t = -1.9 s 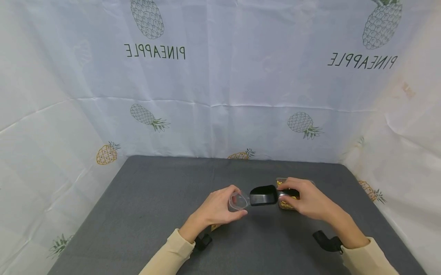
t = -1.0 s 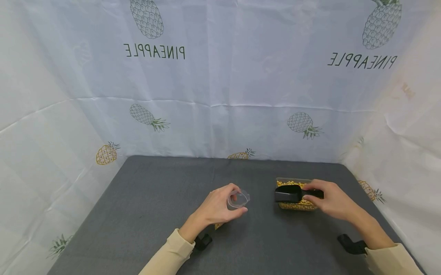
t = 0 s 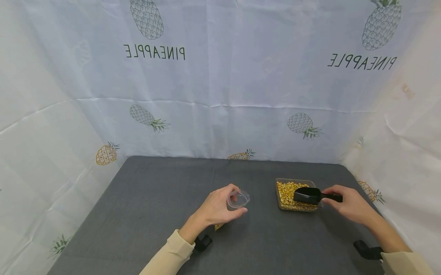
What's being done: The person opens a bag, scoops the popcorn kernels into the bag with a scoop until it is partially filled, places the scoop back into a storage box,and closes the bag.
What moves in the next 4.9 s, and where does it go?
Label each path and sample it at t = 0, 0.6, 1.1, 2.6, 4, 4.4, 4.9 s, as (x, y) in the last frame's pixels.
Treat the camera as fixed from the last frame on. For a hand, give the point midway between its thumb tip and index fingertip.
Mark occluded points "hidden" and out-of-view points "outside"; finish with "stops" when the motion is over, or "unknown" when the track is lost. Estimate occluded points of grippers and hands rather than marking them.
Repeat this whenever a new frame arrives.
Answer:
black plastic scoop: (313, 196) (316, 197) (314, 197) (302, 193) stops
right hand: (324, 199) (327, 201) (325, 201) (311, 197) stops

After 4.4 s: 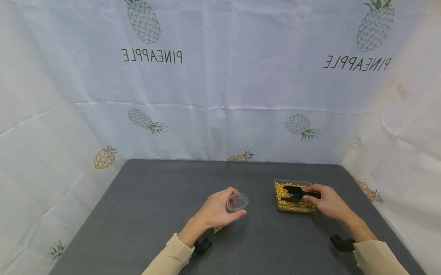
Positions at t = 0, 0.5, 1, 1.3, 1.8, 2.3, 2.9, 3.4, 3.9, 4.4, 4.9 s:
black plastic scoop: (297, 193) (298, 193) (302, 193) (303, 192) (300, 192) (293, 192) (284, 192) (278, 192) (271, 193) (264, 194) (259, 196)
right hand: (305, 197) (307, 197) (312, 198) (313, 197) (309, 195) (303, 195) (293, 193) (287, 194) (280, 194) (273, 196) (268, 198)

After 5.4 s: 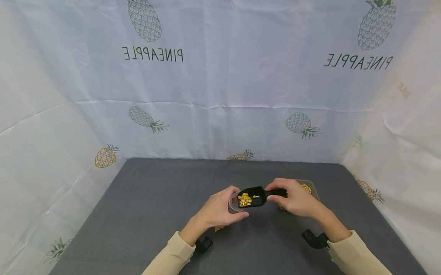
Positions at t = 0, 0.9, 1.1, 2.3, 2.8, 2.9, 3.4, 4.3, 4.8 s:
black plastic scoop: (258, 196) (254, 197) (253, 197) (252, 198) (258, 197) (260, 197) (269, 198) (287, 196) (297, 195)
right hand: (267, 198) (262, 200) (262, 200) (262, 201) (268, 200) (270, 199) (279, 199) (297, 197) (308, 197)

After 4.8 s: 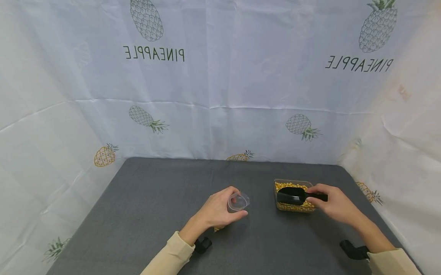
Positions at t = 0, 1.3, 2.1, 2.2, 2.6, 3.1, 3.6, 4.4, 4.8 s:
black plastic scoop: (297, 196) (313, 196) (313, 193) (312, 193) (309, 192) (305, 191) (299, 190) stops
right hand: (308, 198) (325, 199) (325, 196) (324, 196) (320, 195) (315, 196) (308, 195) stops

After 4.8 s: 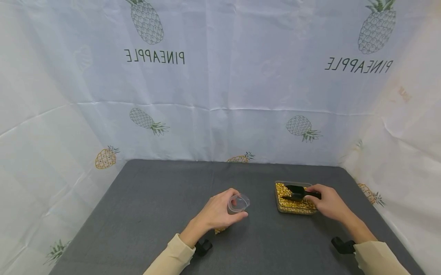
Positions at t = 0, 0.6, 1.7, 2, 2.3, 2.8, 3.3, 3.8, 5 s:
black plastic scoop: (299, 192) (301, 192) (302, 190) (296, 190) (293, 190) (284, 190) (276, 191) (269, 195) (259, 198)
right hand: (307, 197) (310, 197) (311, 195) (307, 194) (303, 193) (294, 193) (285, 195) (278, 197) (267, 201)

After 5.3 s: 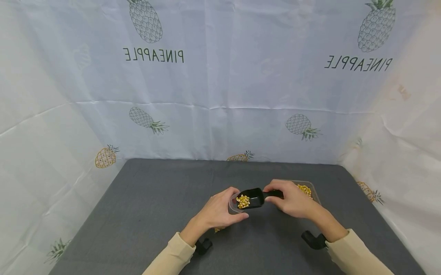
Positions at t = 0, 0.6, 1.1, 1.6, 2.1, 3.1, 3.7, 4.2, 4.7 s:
black plastic scoop: (256, 198) (253, 198) (252, 198) (252, 198) (252, 198) (258, 198) (269, 196) (280, 195) (295, 195)
right hand: (265, 200) (261, 200) (261, 201) (261, 202) (262, 201) (269, 201) (280, 198) (292, 197) (305, 198)

